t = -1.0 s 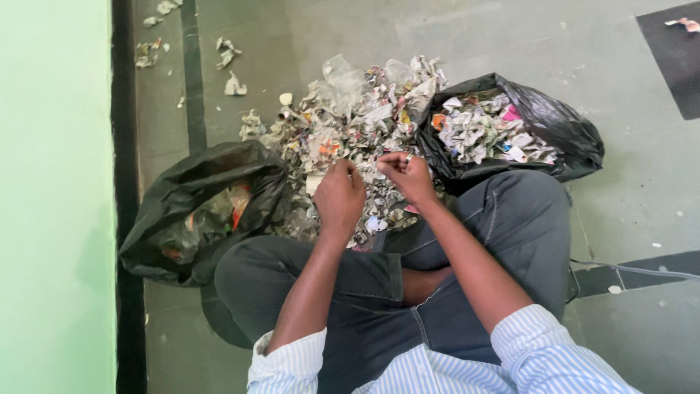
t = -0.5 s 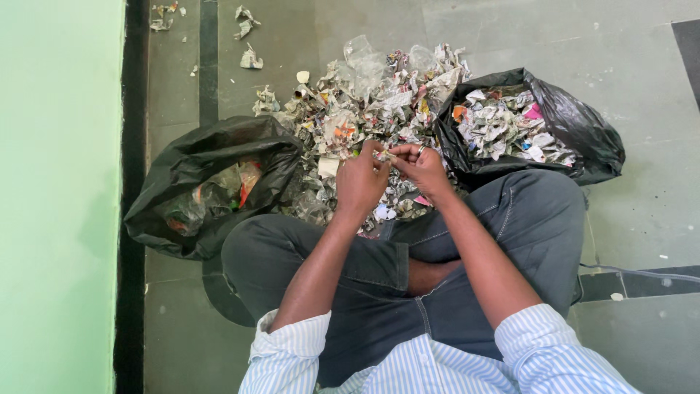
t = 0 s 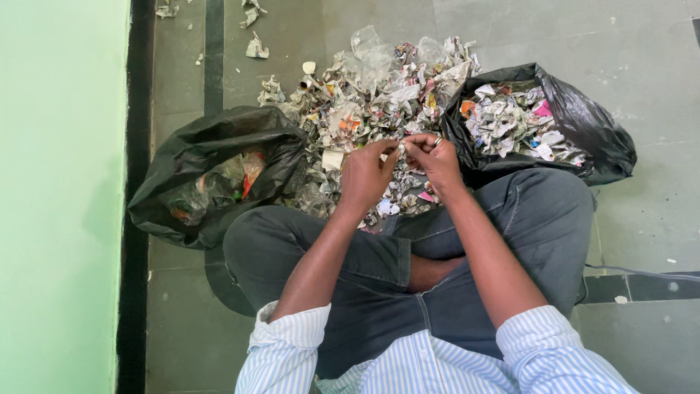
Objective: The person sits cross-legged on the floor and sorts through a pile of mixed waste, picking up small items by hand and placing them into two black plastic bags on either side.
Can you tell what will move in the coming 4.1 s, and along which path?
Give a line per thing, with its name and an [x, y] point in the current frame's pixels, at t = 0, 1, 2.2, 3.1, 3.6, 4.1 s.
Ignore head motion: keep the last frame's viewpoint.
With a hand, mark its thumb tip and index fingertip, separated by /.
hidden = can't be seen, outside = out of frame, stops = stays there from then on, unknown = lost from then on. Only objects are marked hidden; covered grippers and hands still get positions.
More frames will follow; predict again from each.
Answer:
small newspaper scrap: [400, 149] [421, 150] hidden hidden hidden hidden
small green-yellow wrapper scrap: [373, 147] [391, 148] hidden hidden hidden hidden
crumpled wad of newspaper: hidden hidden [414, 152] [422, 150] [456, 132] [527, 123]
left hand: [397, 155]/[393, 144] [396, 163]/[386, 148] [393, 197]/[377, 188] [392, 200]/[376, 186] stops
right hand: [409, 144]/[405, 143] [425, 137]/[424, 148] [414, 172]/[417, 137] [425, 147]/[424, 136] [449, 132]/[453, 123] [529, 116]/[535, 102]

